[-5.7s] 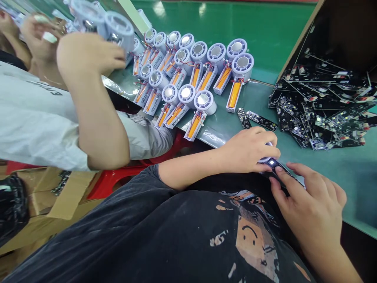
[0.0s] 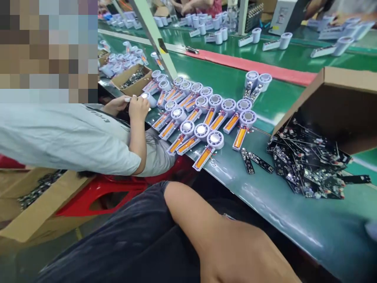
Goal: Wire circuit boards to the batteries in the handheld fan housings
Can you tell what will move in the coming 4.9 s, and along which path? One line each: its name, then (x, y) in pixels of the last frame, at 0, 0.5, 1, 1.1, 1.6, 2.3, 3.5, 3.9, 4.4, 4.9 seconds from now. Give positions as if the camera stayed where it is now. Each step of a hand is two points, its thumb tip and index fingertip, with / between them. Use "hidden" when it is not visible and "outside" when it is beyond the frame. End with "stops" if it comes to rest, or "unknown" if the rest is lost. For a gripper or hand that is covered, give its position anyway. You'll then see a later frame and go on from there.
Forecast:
lavender handheld fan housing with orange battery: (210, 147) (210, 147) (210, 147) (210, 147) (238, 161) (254, 185) stops
narrow black circuit board: (247, 162) (247, 162) (248, 156) (252, 163) (267, 173) (252, 213) (232, 173) (254, 191) (241, 181) (235, 191)

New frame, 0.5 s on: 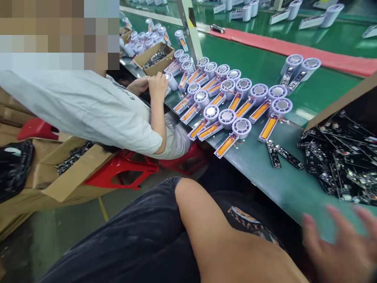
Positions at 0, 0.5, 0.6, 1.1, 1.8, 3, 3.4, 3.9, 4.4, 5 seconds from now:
lavender handheld fan housing with orange battery: (236, 134) (236, 134) (236, 134) (265, 153) (286, 179) stops
narrow black circuit board: (273, 154) (273, 149) (276, 157) (292, 170) (275, 208) (257, 164) (277, 186) (265, 174) (256, 184) (262, 186)

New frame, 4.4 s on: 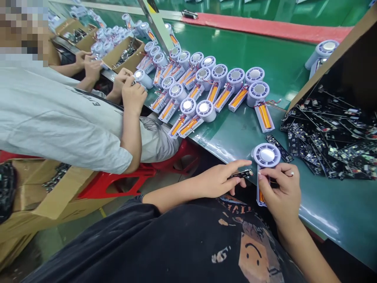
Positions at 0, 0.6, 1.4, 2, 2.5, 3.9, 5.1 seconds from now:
narrow black circuit board: (243, 174) (249, 175) (241, 174) (246, 174) (248, 176) (250, 173) (253, 173)
left hand: (239, 179)/(252, 166) (240, 183)/(259, 171) (244, 182)/(251, 169) (252, 181)/(257, 169) (253, 180)/(259, 176) (252, 178)/(259, 172) (257, 176)/(260, 170)
right hand: (260, 173)/(258, 172) (258, 172)/(257, 181) (273, 189)/(295, 172) (273, 181)/(275, 177) (260, 181)/(253, 180) (262, 175)/(261, 179) (263, 173)/(264, 170)

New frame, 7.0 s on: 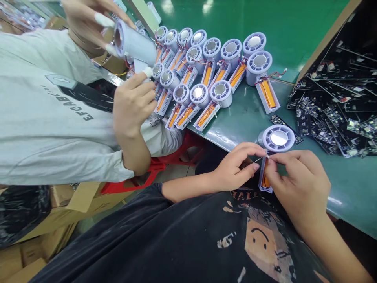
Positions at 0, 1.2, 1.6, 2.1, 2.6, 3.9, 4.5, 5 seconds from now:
lavender handheld fan housing with orange battery: (273, 152) (273, 152) (279, 148) (274, 149) (278, 150) (269, 158) (275, 162) (278, 156)
narrow black circuit board: (258, 160) (270, 175) (272, 184) (271, 182) (269, 184) (276, 183) (290, 172) (294, 181)
left hand: (260, 166)/(266, 157) (249, 205)/(274, 170) (273, 171)/(276, 166) (257, 162)/(267, 161) (264, 166)/(261, 165) (260, 162)/(291, 157) (274, 149)/(285, 151) (278, 170)/(278, 162)
right hand: (272, 161)/(267, 162) (264, 181)/(271, 191) (268, 183)/(278, 197) (273, 177)/(270, 181) (261, 185)/(263, 186) (279, 190)/(271, 189) (282, 176)/(283, 162) (285, 181)/(288, 168)

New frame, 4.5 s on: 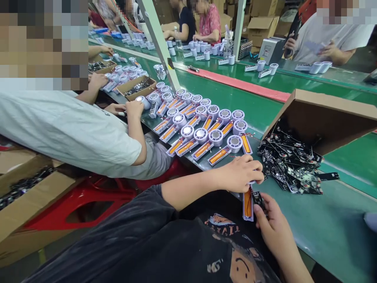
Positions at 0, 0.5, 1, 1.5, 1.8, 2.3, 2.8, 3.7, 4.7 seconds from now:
lavender handheld fan housing with orange battery: (249, 193) (250, 187) (248, 185) (245, 188) (245, 186) (246, 186) (247, 181) (244, 185) (248, 193)
narrow black circuit board: (259, 202) (261, 208) (256, 204) (253, 196) (257, 201) (256, 206) (253, 201) (257, 203) (254, 199)
left hand: (248, 182)/(255, 184) (251, 198)/(251, 193) (246, 194)/(257, 176) (242, 187)/(256, 172) (238, 196)/(245, 186) (232, 198)/(243, 192) (235, 196)/(242, 183) (238, 184)/(254, 185) (247, 197)/(251, 190)
right hand: (254, 205)/(255, 195) (255, 208)/(257, 198) (249, 203)/(250, 193) (248, 197)/(250, 185) (251, 200)/(255, 193) (249, 204)/(253, 201) (249, 203)/(253, 194) (251, 204)/(252, 192) (253, 203)/(254, 194)

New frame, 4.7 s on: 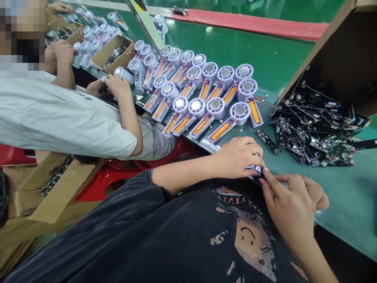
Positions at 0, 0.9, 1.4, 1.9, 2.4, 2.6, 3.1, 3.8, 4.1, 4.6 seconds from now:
lavender handheld fan housing with orange battery: (258, 170) (259, 172) (257, 168) (259, 169) (257, 168) (256, 167) (254, 164) (255, 163) stops
left hand: (256, 174)/(262, 167) (259, 176)/(262, 168) (260, 176)/(262, 168) (260, 175)/(262, 167) (261, 174)/(262, 168) (261, 175)/(263, 167) (242, 160)/(251, 149) (232, 176)/(212, 178) (219, 167)/(214, 174) (215, 192)/(219, 183)
right hand: (264, 180)/(265, 170) (267, 188)/(275, 177) (267, 183)/(265, 175) (264, 182)/(268, 177) (263, 181)/(261, 172) (265, 181)/(261, 171) (265, 181)/(263, 176) (265, 180)/(265, 175) (264, 180)/(265, 174) (264, 179)/(261, 170)

